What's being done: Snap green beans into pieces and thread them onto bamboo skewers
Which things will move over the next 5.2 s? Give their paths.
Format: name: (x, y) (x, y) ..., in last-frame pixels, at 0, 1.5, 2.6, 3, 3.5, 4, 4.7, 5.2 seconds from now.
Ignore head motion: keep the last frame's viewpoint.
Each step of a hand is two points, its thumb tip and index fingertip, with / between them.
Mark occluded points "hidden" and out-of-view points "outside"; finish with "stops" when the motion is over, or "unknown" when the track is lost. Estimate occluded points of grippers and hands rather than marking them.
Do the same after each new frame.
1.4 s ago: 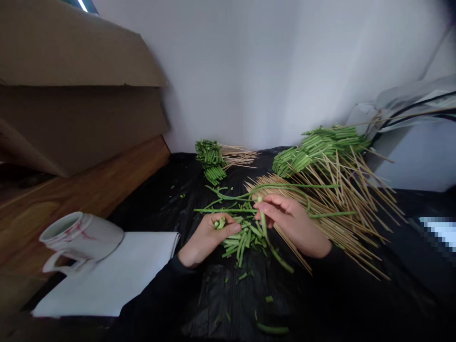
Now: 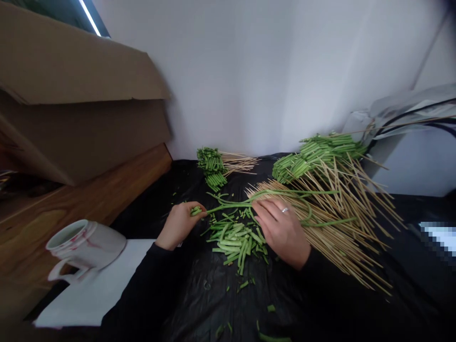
long green bean: (306, 223) (314, 205) (308, 219) (308, 218) (307, 218) (308, 218) (311, 220) (312, 220)
handful of green bean pieces: (195, 211) (232, 230) (229, 222) (233, 229) (229, 227) (222, 219) (208, 207) (211, 211)
left hand: (207, 212)/(206, 213) (241, 227)/(246, 227) (245, 225)/(244, 217) (244, 225)/(251, 225) (247, 226)/(247, 227) (243, 216)/(243, 218) (224, 198)/(223, 198) (224, 202)/(227, 201)
right hand: (261, 217)/(252, 204) (255, 228)/(248, 224) (255, 222)/(251, 218) (251, 226)/(248, 222) (252, 225)/(251, 234) (252, 219)/(252, 221) stops

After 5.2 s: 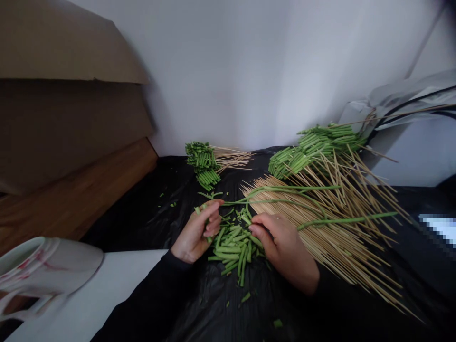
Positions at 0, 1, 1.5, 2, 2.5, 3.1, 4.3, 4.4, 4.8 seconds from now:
long green bean: (321, 222) (322, 223) (322, 223) (322, 224) (294, 211) (307, 227) (327, 229) (328, 230) (329, 245)
handful of green bean pieces: (204, 217) (217, 224) (221, 224) (226, 231) (237, 247) (231, 239) (224, 235) (222, 232) (216, 227)
left hand: (219, 205)/(222, 204) (244, 225)/(239, 230) (244, 227)/(242, 233) (248, 238)/(244, 242) (258, 259)/(250, 261) (248, 239)/(243, 248) (240, 232)/(240, 233) (239, 230)/(238, 231) (238, 226)/(237, 228)
right hand: (254, 226)/(251, 229) (249, 233)/(247, 234) (250, 233)/(245, 236) (258, 235)/(251, 234) (300, 210)/(292, 204) (246, 240)/(241, 228) (257, 232)/(251, 226) (257, 230)/(251, 227) (255, 229)/(248, 230)

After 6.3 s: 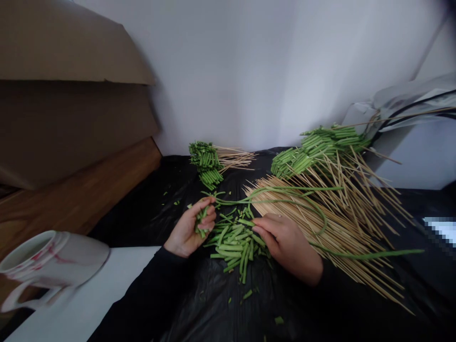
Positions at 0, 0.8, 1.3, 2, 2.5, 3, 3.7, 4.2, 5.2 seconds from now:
long green bean: (331, 253) (332, 253) (339, 276) (303, 276) (304, 276) (329, 253) (327, 263) (325, 263) (317, 290)
handful of green bean pieces: (202, 220) (218, 223) (227, 229) (231, 242) (212, 220) (230, 237) (222, 236) (221, 230) (233, 252)
left hand: (211, 202)/(214, 202) (243, 224)/(239, 230) (251, 232)/(245, 237) (257, 253)/(241, 260) (237, 222)/(235, 223) (243, 237)/(249, 225) (245, 236)/(244, 233) (244, 229)/(246, 222) (248, 247)/(251, 250)
right hand: (256, 228)/(251, 229) (253, 231)/(247, 229) (255, 228)/(250, 226) (258, 223)/(245, 213) (252, 235)/(250, 226) (257, 234)/(252, 234) (255, 232)/(249, 234) (259, 229)/(247, 226) (256, 241)/(257, 254)

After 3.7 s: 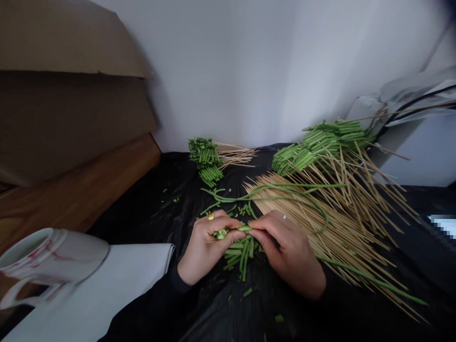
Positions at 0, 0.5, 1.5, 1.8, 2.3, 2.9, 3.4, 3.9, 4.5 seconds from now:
long green bean: (329, 262) (328, 262) (319, 289) (313, 276) (264, 241) (268, 240) (268, 240) (266, 244) (268, 219)
handful of green bean pieces: (221, 234) (220, 228) (233, 250) (227, 237) (214, 227) (189, 215) (203, 213) (220, 225) (226, 236)
left hand: (245, 234)/(244, 231) (244, 227)/(246, 220) (248, 245)/(251, 248) (242, 233)/(248, 229) (239, 225)/(239, 223) (192, 190)/(194, 192) (225, 210)/(226, 211) (244, 227)/(240, 232) (250, 245)/(245, 249)
right hand: (255, 230)/(249, 232) (259, 227)/(247, 224) (256, 239)/(257, 252) (253, 233)/(248, 234) (251, 236)/(247, 237) (253, 232)/(252, 235) (253, 235)/(252, 238) (248, 238)/(246, 237) (272, 213)/(269, 209)

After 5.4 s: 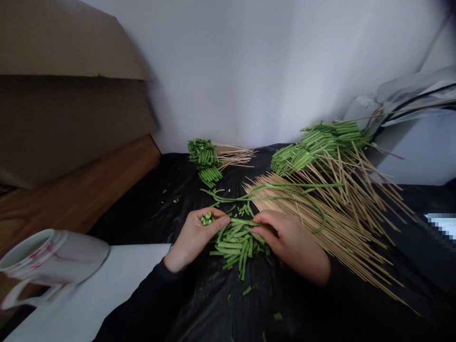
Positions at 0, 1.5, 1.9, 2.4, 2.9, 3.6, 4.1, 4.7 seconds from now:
long green bean: (253, 224) (248, 227) (249, 226) (250, 224) (246, 228) (246, 228) (262, 243) (251, 227)
handful of green bean pieces: (207, 219) (213, 227) (197, 216) (201, 229) (216, 226) (227, 239) (231, 250) (203, 219)
left hand: (232, 219)/(231, 220) (239, 226)/(237, 226) (217, 206)/(217, 207) (215, 209)/(216, 209) (241, 229)/(238, 233) (247, 240)/(247, 245) (254, 253)/(254, 258) (228, 214)/(222, 222)
right hand: (255, 228)/(252, 227) (250, 231)/(247, 235) (252, 229)/(249, 233) (253, 227)/(252, 232) (250, 233)/(244, 234) (252, 232)/(247, 235) (258, 222)/(247, 218) (255, 228)/(253, 231)

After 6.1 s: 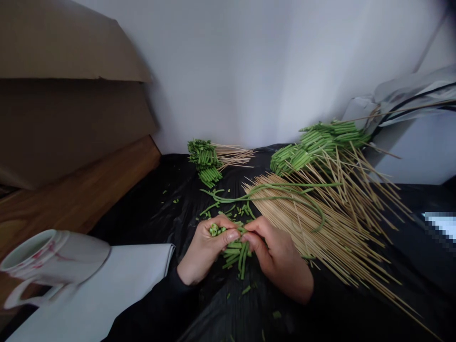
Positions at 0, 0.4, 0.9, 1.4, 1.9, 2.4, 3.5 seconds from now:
long green bean: (274, 242) (274, 243) (310, 265) (313, 266) (246, 234) (244, 228) (243, 232)
handful of green bean pieces: (217, 230) (223, 237) (232, 251) (233, 251) (222, 243) (214, 230) (218, 229)
left hand: (240, 231)/(239, 234) (241, 237)/(243, 237) (244, 248)/(243, 253) (245, 246)/(248, 250) (241, 241)/(243, 243) (239, 229)/(238, 228) (242, 230)/(239, 233)
right hand: (249, 233)/(245, 235) (247, 238)/(243, 232) (250, 245)/(251, 252) (253, 243)/(254, 252) (250, 237)/(246, 246) (248, 230)/(242, 230) (248, 233)/(241, 233)

